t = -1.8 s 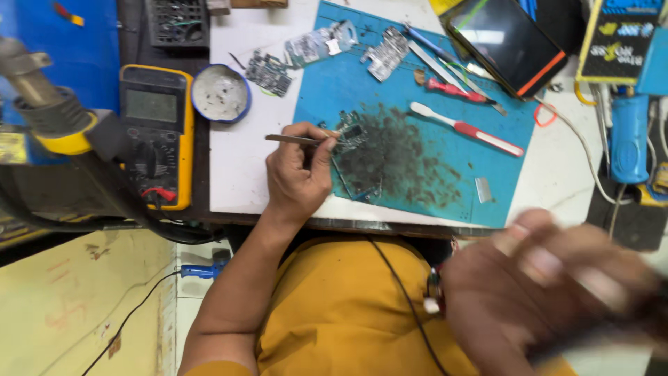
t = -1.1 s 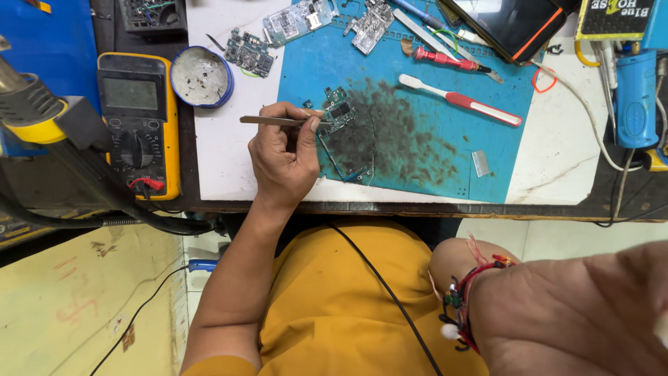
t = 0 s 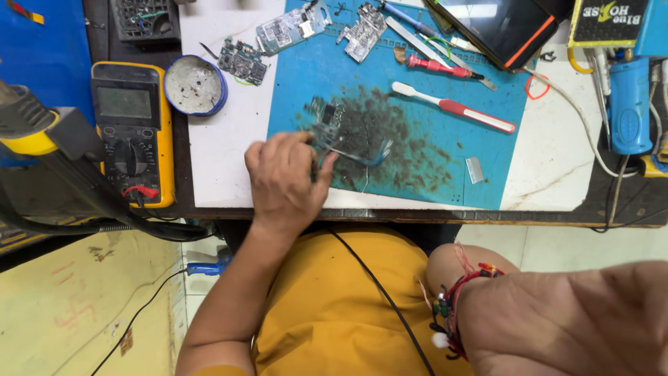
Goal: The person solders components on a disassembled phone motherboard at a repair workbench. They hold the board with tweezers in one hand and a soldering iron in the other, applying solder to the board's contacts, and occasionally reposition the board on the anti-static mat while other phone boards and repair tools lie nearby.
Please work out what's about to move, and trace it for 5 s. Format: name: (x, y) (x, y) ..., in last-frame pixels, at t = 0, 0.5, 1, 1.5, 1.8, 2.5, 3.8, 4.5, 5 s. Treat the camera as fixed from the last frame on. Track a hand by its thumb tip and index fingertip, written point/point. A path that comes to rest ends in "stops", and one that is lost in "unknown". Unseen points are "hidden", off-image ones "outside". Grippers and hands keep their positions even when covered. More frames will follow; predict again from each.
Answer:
metal tweezers: (289, 147) (265, 182) (245, 183) (290, 139) (305, 144) stops
dark-handled soldering iron: hidden (542, 231) (371, 165) (403, 166) (421, 190) (420, 192) stops
green C-shaped phone motherboard: (334, 125) (328, 130) (332, 134) (343, 144) stops
left hand: (332, 156)/(311, 159) (291, 171)/(294, 166) (289, 165)/(282, 147) (328, 132)/(324, 127) (337, 139)/(330, 137) stops
right hand: (581, 357)/(635, 349) (475, 190)/(521, 181) (370, 171)/(359, 154) (370, 167)/(397, 129) (389, 164)/(394, 161) (386, 163)/(393, 167) stops

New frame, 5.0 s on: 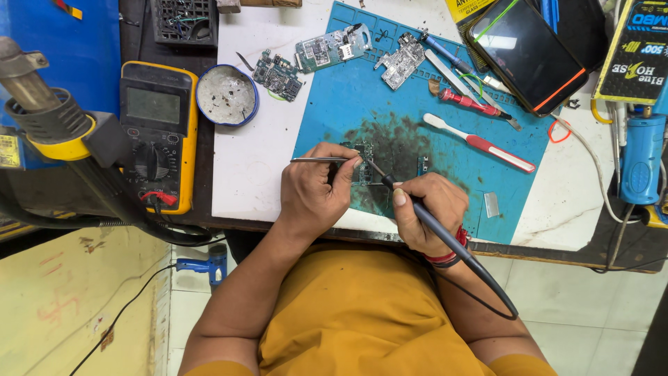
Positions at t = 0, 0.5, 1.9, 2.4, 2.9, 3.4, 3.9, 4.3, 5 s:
dark-handled soldering iron: (430, 220) (433, 218) (428, 221) (429, 222) (430, 222) (443, 212) (440, 214) stops
right hand: (398, 186)/(404, 189) (406, 187)/(410, 186) (397, 191)/(404, 191) (398, 192)/(406, 191) (398, 190)/(407, 190) (404, 186)/(412, 178) (406, 186)/(411, 186) stops

